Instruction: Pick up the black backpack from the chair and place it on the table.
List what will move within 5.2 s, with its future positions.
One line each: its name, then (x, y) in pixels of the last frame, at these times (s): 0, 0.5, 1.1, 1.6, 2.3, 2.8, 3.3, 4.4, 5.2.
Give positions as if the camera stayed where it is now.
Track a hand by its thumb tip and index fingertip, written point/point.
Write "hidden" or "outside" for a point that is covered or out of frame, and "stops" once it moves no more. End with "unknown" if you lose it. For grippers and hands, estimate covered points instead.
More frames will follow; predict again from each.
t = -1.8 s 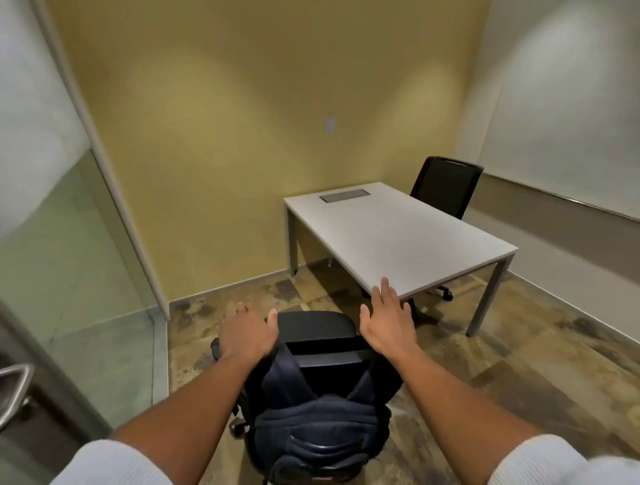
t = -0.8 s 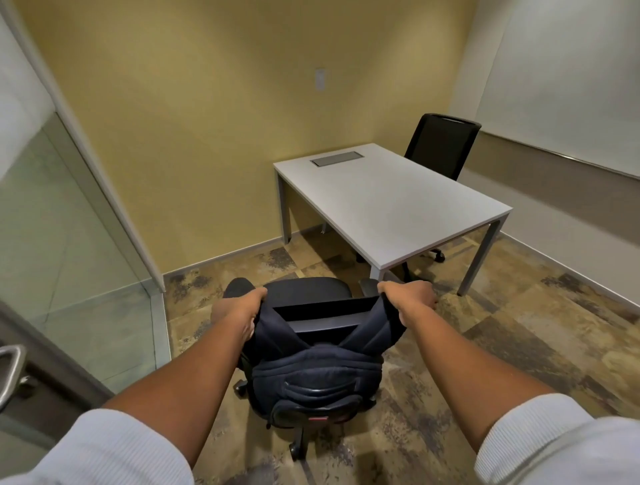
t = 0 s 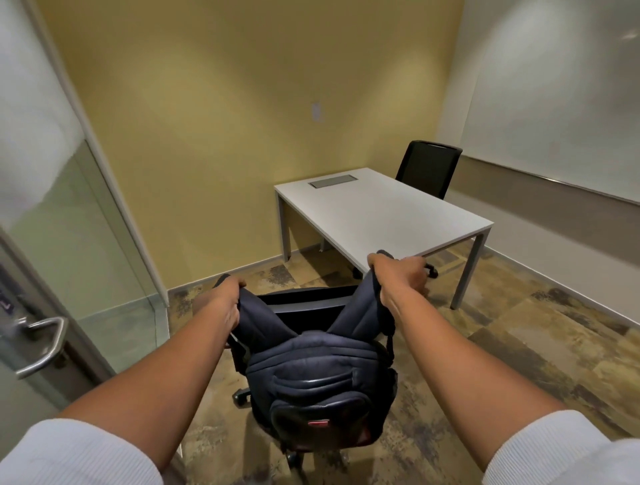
black backpack with red logo: (318, 390) (319, 374) (267, 320) (202, 258) (185, 204) (221, 184) (229, 178) (239, 164) (282, 161)
left hand: (247, 281)/(242, 289) (194, 247)/(199, 281) (129, 181)/(150, 211) (73, 70)/(94, 96) (89, 70)/(100, 86) (159, 91)/(166, 106) (192, 103)/(196, 113) (214, 110)/(216, 120) (262, 118)/(265, 121)
right hand: (368, 256)/(396, 261) (334, 181)/(355, 178) (283, 60)/(292, 66) (257, 76)/(263, 86) (231, 79)/(231, 96) (250, 88)/(249, 104) (253, 101)/(253, 111) (253, 112)/(254, 117) (295, 116)/(293, 116)

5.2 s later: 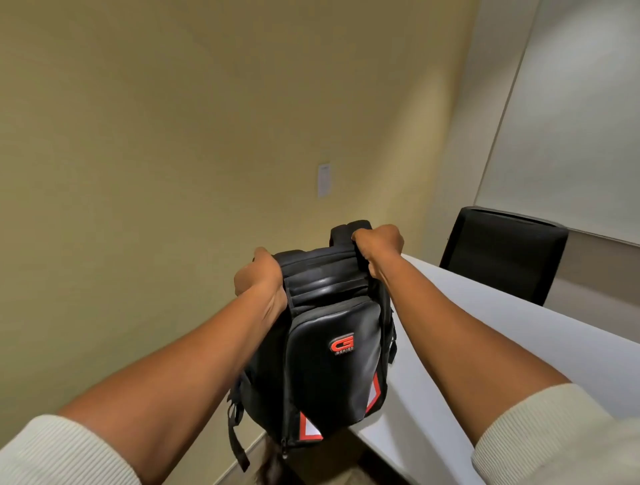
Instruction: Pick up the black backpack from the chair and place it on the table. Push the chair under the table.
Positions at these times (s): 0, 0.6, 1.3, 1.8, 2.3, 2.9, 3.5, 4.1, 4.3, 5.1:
black backpack with red logo: (318, 348) (324, 287) (337, 296) (330, 277) (325, 269) stops
left hand: (261, 255)/(273, 265) (290, 211)/(298, 219) (316, 226)/(318, 238) (315, 222)/(306, 230) (334, 249)/(328, 235) (335, 346)/(330, 315) outside outside outside unknown
right hand: (360, 239)/(365, 243) (353, 209)/(355, 207) (362, 213)/(366, 217) (351, 219)/(358, 217) (366, 254)/(372, 242) (381, 358)/(394, 329) outside outside unknown

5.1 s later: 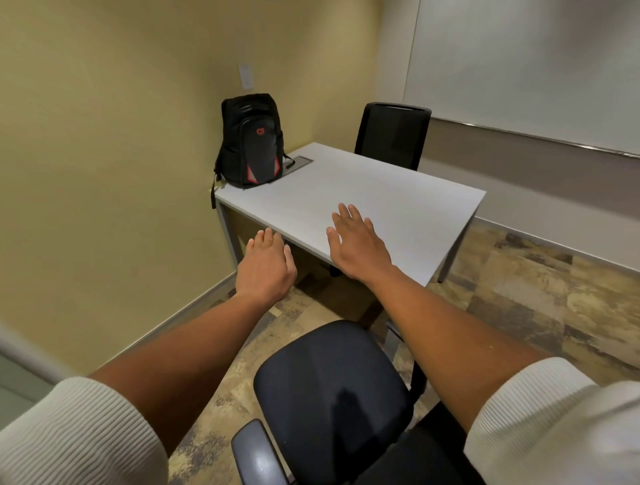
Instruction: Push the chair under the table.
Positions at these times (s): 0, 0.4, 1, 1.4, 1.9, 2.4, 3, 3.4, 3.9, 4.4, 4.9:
left hand: (286, 245)/(276, 235) (300, 264)/(287, 254) (379, 419)/(353, 401) outside/(386, 471) outside/(360, 452) (301, 425)/(275, 396) (231, 377)/(214, 358) (224, 349)/(212, 346) (210, 300)/(203, 293) (212, 251)/(207, 241) (214, 214)/(213, 208)
right hand: (331, 228)/(335, 210) (348, 247)/(348, 227) (444, 359)/(424, 329) (496, 418)/(468, 383) (508, 397)/(486, 366) (434, 376)/(421, 350) (345, 356)/(342, 340) (340, 333)/(340, 326) (313, 301)/(322, 306) (295, 261)/(306, 270) (283, 233)/(296, 240)

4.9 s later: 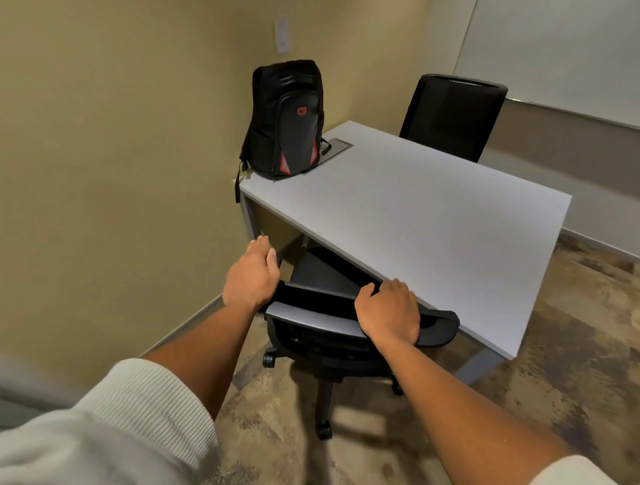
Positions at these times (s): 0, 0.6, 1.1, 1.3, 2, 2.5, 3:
left hand: (270, 251)/(266, 238) (270, 210)/(270, 212) (273, 186)/(277, 179) (277, 181)/(280, 175) (286, 169)/(286, 163) (284, 160)/(286, 154) (290, 164)/(296, 157)
right hand: (374, 285)/(385, 290) (355, 247)/(371, 250) (342, 220)/(361, 222) (340, 214)/(360, 217) (342, 201)/(361, 204) (340, 192)/(357, 196) (336, 186)/(355, 185)

